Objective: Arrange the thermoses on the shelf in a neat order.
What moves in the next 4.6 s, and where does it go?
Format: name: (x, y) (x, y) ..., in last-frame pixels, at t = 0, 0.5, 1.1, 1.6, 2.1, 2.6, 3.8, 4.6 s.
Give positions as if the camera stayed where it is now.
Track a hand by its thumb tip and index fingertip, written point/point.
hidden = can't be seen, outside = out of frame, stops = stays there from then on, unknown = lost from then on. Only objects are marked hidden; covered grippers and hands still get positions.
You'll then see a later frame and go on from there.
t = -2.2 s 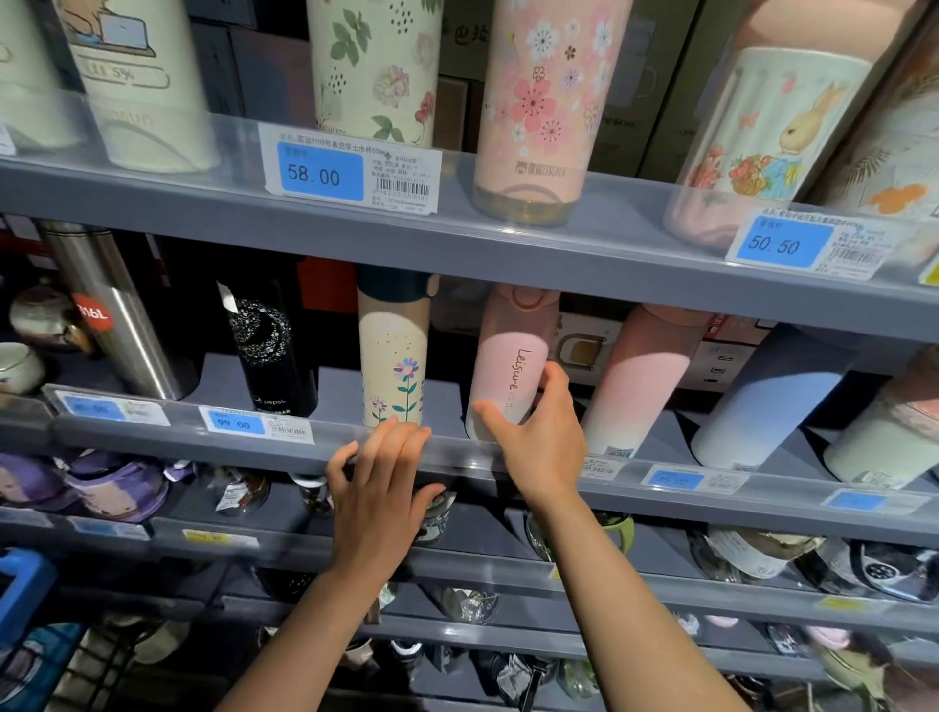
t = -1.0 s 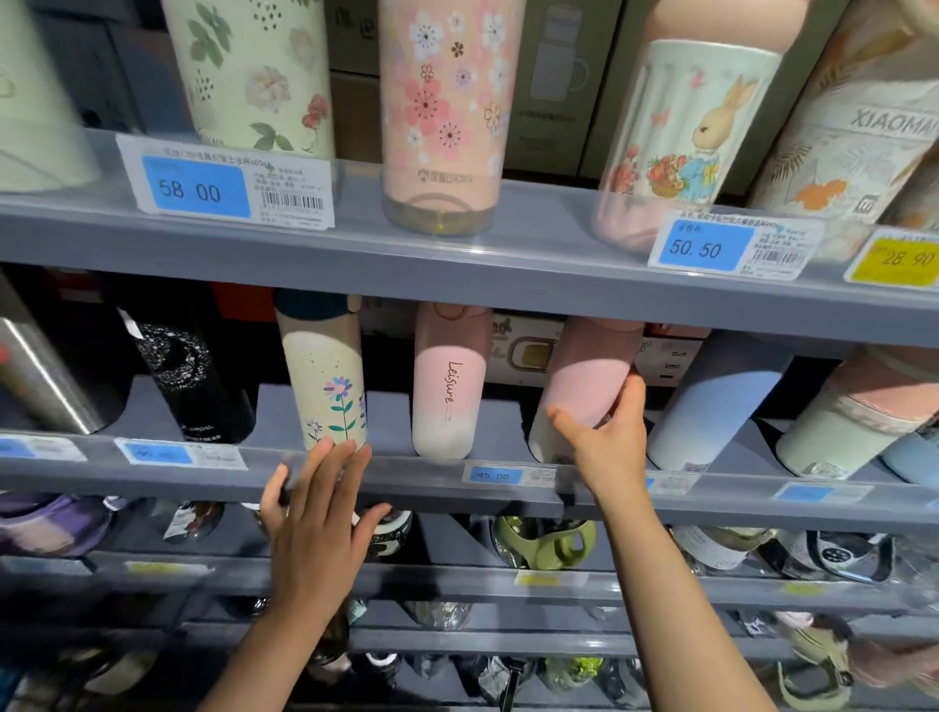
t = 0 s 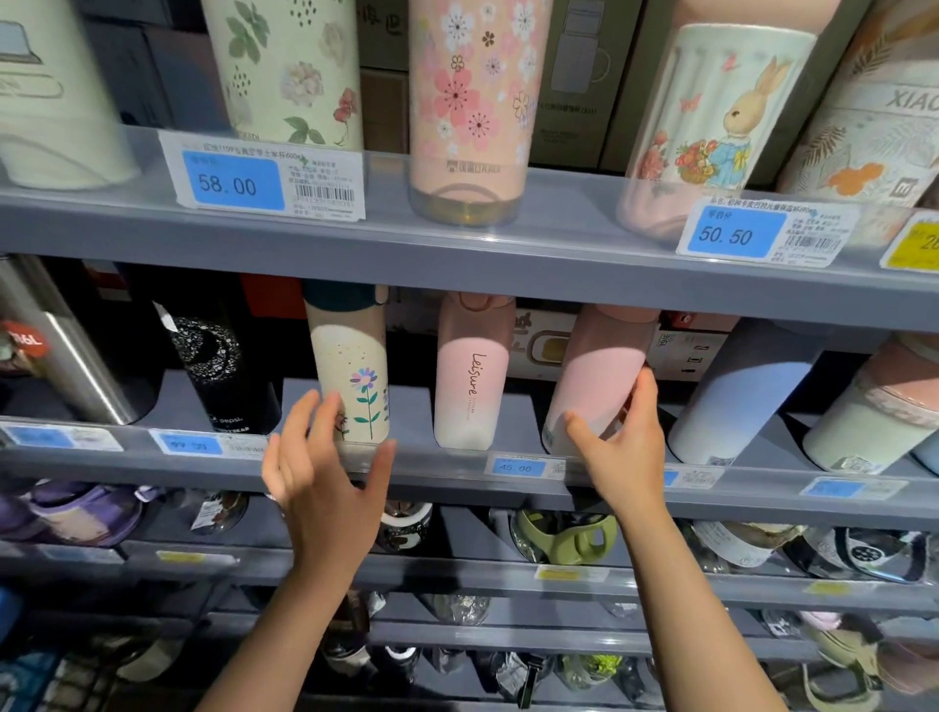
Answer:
blue gradient Leisure thermos: (741, 393) (741, 393) (741, 393) (741, 393) (741, 393) (741, 393) (721, 392) (710, 393)
left hand: (386, 435)/(328, 392) (396, 381)/(304, 346) (396, 383)/(308, 345) (399, 436)/(353, 396) (560, 485)/(563, 452) (649, 500)/(636, 455) stops
right hand: (565, 414)/(630, 364) (558, 409)/(630, 362) (544, 404)/(622, 365) (551, 406)/(621, 364) (571, 416)/(641, 360) (730, 424)/(776, 372) (703, 436)/(728, 384) (688, 425)/(717, 391)

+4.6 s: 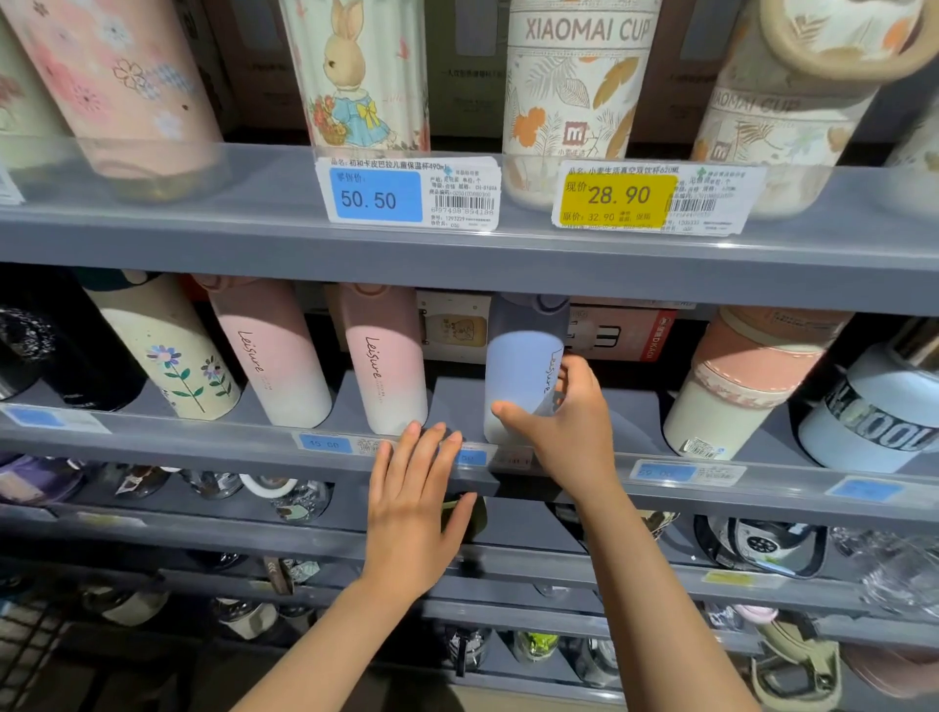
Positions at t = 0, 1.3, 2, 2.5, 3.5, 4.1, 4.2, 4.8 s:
pink gradient Leisure thermos: (273, 352) (294, 352) (299, 352) (310, 359) stops
coral and cream cartoon tumbler: (745, 382) (745, 382) (745, 382) (745, 382) (730, 381) (730, 377) (724, 376) (714, 376)
left hand: (464, 486)/(452, 430) (327, 369)/(251, 314) (339, 376)/(257, 316) (294, 407)/(273, 361) (654, 493)/(644, 430) stops
right hand: (495, 403)/(541, 368) (484, 385)/(577, 368) (364, 375)/(438, 326) (357, 402)/(427, 336) (714, 408)/(781, 353) (721, 421)/(774, 361) (702, 416)/(780, 351) (687, 411)/(767, 356)

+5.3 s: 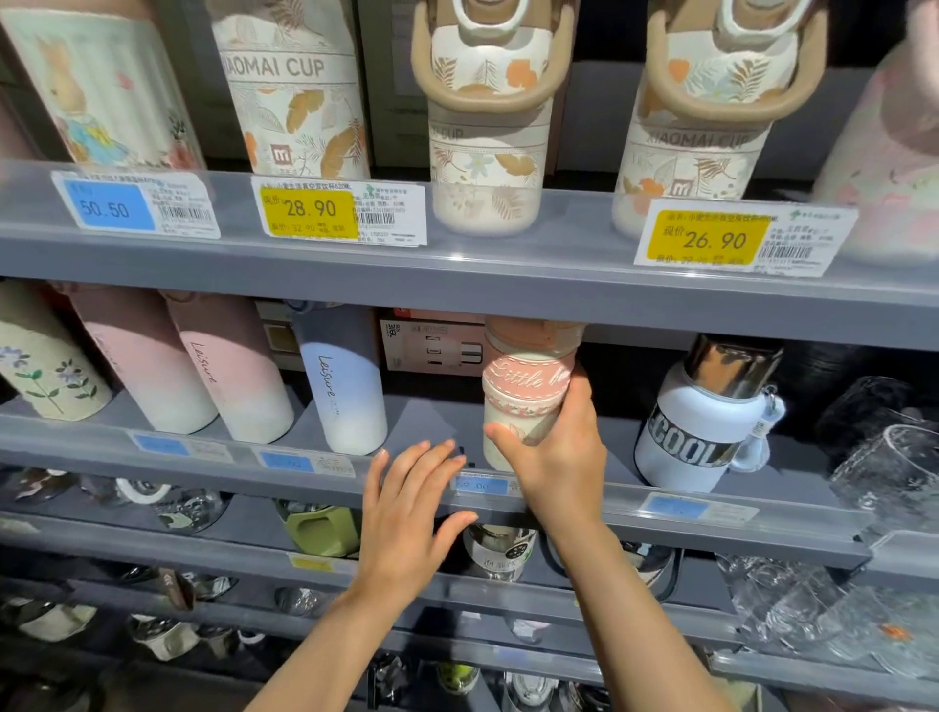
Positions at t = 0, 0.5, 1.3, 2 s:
coral and cream cartoon tumbler: (525, 392) (508, 391) (498, 392) (498, 392)
left hand: (476, 505)/(457, 451) (473, 503)/(456, 455) (586, 519)/(597, 464) (594, 520)/(599, 466)
right hand: (488, 428)/(550, 387) (462, 426)/(543, 369) (694, 452)/(817, 393) (653, 431)/(771, 383)

